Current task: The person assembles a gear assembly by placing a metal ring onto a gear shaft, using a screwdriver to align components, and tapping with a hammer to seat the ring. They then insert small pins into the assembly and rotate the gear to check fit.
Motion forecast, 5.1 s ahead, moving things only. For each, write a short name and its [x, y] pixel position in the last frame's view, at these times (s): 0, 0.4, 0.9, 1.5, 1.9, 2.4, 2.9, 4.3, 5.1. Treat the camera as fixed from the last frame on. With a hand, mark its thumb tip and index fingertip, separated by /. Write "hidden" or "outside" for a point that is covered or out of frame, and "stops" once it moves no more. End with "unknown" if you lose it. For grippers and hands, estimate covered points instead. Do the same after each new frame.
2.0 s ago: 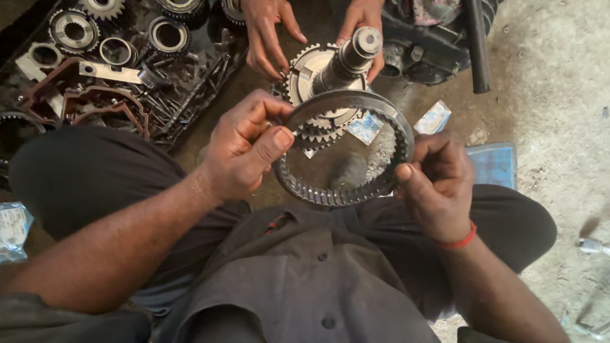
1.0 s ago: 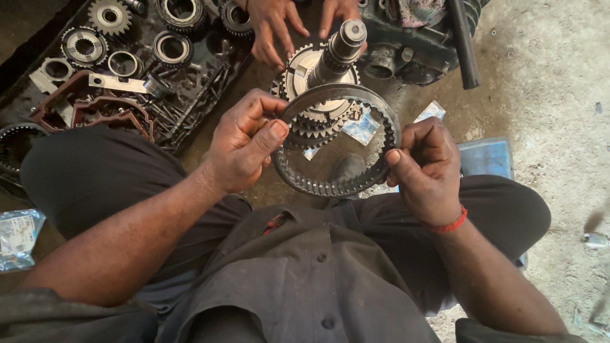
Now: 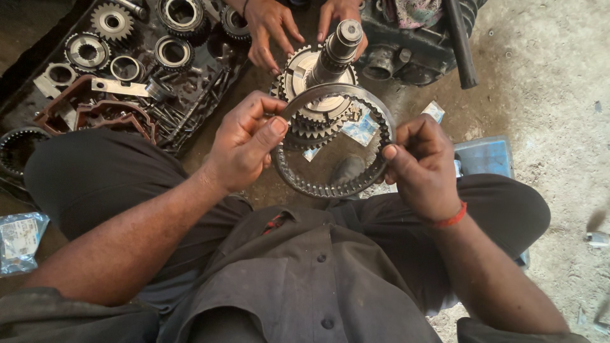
metal ring with internal teeth: [334, 140] [337, 139] [343, 138] [336, 136] [305, 130] [318, 128] [600, 72] [596, 89] [593, 76]
left hand: [280, 122]/[287, 117] [285, 118]/[293, 115] [287, 117]/[295, 113] [286, 121]/[294, 111] [273, 119]/[284, 100] [279, 128]/[291, 104] [309, 160]/[309, 127] [199, 52]/[185, 25] [201, 55]/[191, 30]
right hand: [389, 146]/[400, 143] [388, 138]/[392, 133] [392, 136]/[398, 132] [386, 141]/[400, 128] [372, 146]/[393, 126] [383, 155]/[389, 132] [597, 132]/outside outside [608, 47]/outside

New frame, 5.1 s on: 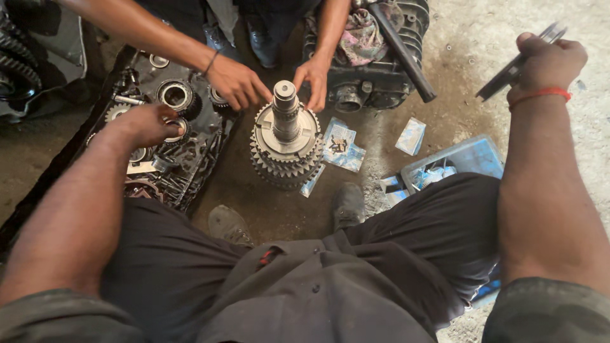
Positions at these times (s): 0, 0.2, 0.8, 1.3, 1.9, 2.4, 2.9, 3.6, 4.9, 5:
metal ring with internal teeth: [521, 63] [520, 57] [514, 52] [504, 55] [482, 46] [438, 25] outside outside stops
left hand: [182, 134]/[174, 118] [185, 135]/[178, 117] [189, 138]/[181, 119] [189, 138]/[181, 118] [196, 138]/[189, 118] [200, 135]/[193, 115] [192, 137]/[183, 120] [253, 158]/[242, 121] [261, 142]/[244, 140] [268, 166]/[239, 120]
right hand: [525, 35]/[545, 36] [520, 35]/[545, 32] [514, 35]/[535, 30] [503, 42]/[524, 37] [486, 32]/[502, 30] [447, 13]/[458, 5] outside [371, 41]/[371, 45] [309, 124]/[321, 119] [311, 152]/[309, 110]

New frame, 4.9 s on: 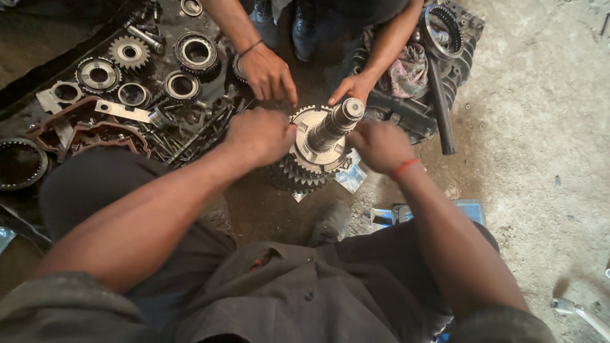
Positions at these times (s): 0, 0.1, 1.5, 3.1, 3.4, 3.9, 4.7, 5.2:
gear shaft assembly: [317, 143] [315, 147] [311, 160] [312, 147] [312, 146] [309, 162] [291, 128] [316, 152]
green-handled screwdriver: hidden hidden hidden hidden hidden hidden [422, 263] [457, 248]
left hand: [297, 137]/[278, 127] [299, 164]/[285, 107] [295, 203]/[290, 121] [297, 129]/[277, 129] [277, 136]/[271, 123] [284, 137]/[271, 138] [271, 149]/[272, 136] [272, 179]/[275, 154]
right hand: [349, 139]/[359, 137] [344, 167]/[355, 126] [319, 206]/[334, 130] [340, 121]/[343, 135] [343, 114]/[341, 133] [420, 138]/[402, 197] [468, 268]/[466, 261] [410, 272]/[423, 265]

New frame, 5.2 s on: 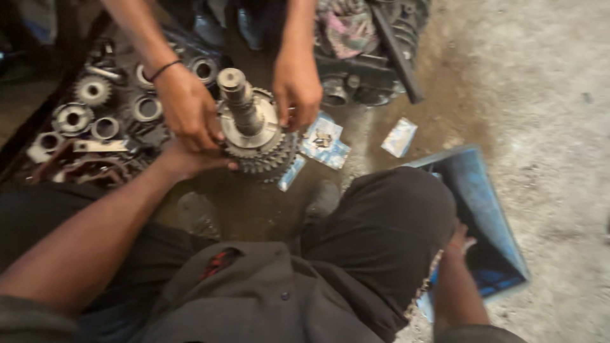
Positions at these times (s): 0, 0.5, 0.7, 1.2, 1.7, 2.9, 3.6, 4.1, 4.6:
gear shaft assembly: [252, 124] [248, 117] [257, 116] [251, 120] [248, 118] [245, 124] [241, 125] [254, 143] [258, 128]
green-handled screwdriver: [459, 171] [495, 126] [549, 192] [286, 253] [279, 239] [292, 216] [294, 236] [438, 232] [406, 160]
left hand: [229, 164]/[228, 141] [241, 166]/[239, 127] [241, 169]/[238, 121] [245, 164]/[226, 104] [246, 159]/[215, 88] [246, 160]/[217, 98] [243, 164]/[207, 96] [289, 78]/[302, 147] [241, 99]/[257, 140]
right hand: [436, 214]/[451, 203] [512, 184]/[513, 175] [477, 204]/[478, 188] [369, 323]/[352, 275] [356, 308]/[338, 267] [352, 271]/[347, 235] [348, 317]/[341, 264] [485, 288]/[476, 261] [463, 192]/[443, 173]

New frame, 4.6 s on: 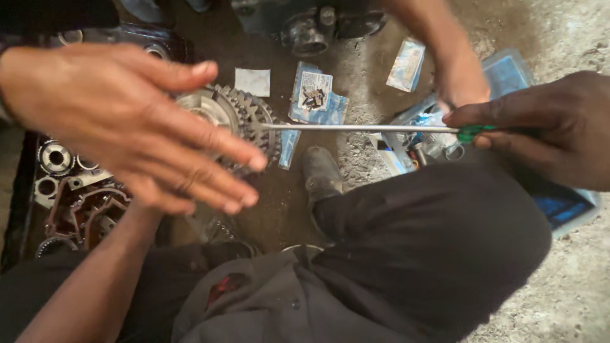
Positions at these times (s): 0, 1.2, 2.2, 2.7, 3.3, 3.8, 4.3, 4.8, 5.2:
gear shaft assembly: [219, 119] [209, 127] [205, 141] [206, 145] [198, 149] [203, 139] [194, 137] [203, 130] [204, 132]
green-handled screwdriver: [396, 129] [350, 138] [391, 113] [398, 99] [408, 77] [439, 26] [391, 98] [367, 108] [378, 91]
left hand: [184, 93]/[225, 130] [235, 186]/[174, 105] [236, 187]/[181, 113] [242, 182]/[177, 111] [242, 181]/[168, 114] [232, 169]/[172, 111] [230, 171]/[169, 102] [240, 173]/[171, 105] [244, 172]/[177, 100]
right hand: [481, 142]/[452, 122] [399, 146]/[397, 134] [459, 125]/[451, 107] [486, 103]/[485, 77] [523, 94]/[517, 55] [588, 45]/[580, 6] [476, 123]/[481, 91] [436, 121]/[430, 94] [446, 94]/[450, 75]

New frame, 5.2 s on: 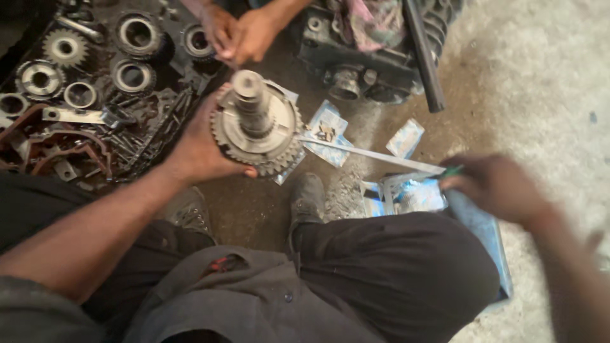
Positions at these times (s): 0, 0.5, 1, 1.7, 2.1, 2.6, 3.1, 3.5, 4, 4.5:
green-handled screwdriver: [389, 158] [351, 175] [346, 169] [326, 179] outside [326, 248] [315, 238] [309, 238] [318, 241] [329, 231]
left hand: [256, 174]/[229, 85] [256, 173]/[222, 84] [260, 172]/[225, 87] [262, 164]/[227, 86] [261, 169]/[216, 127] [314, 193]/[313, 209] [304, 181]/[305, 194] [302, 177]/[305, 189] [306, 180]/[308, 194] [307, 180]/[303, 200]
right hand: [440, 184]/[444, 172] [386, 223]/[384, 220] [371, 237]/[373, 235] [390, 241]/[395, 246] [609, 285]/outside [355, 339]/[351, 292] [331, 321]/[334, 284] [322, 315]/[325, 273] [334, 323]/[335, 278] [362, 305]/[361, 263]

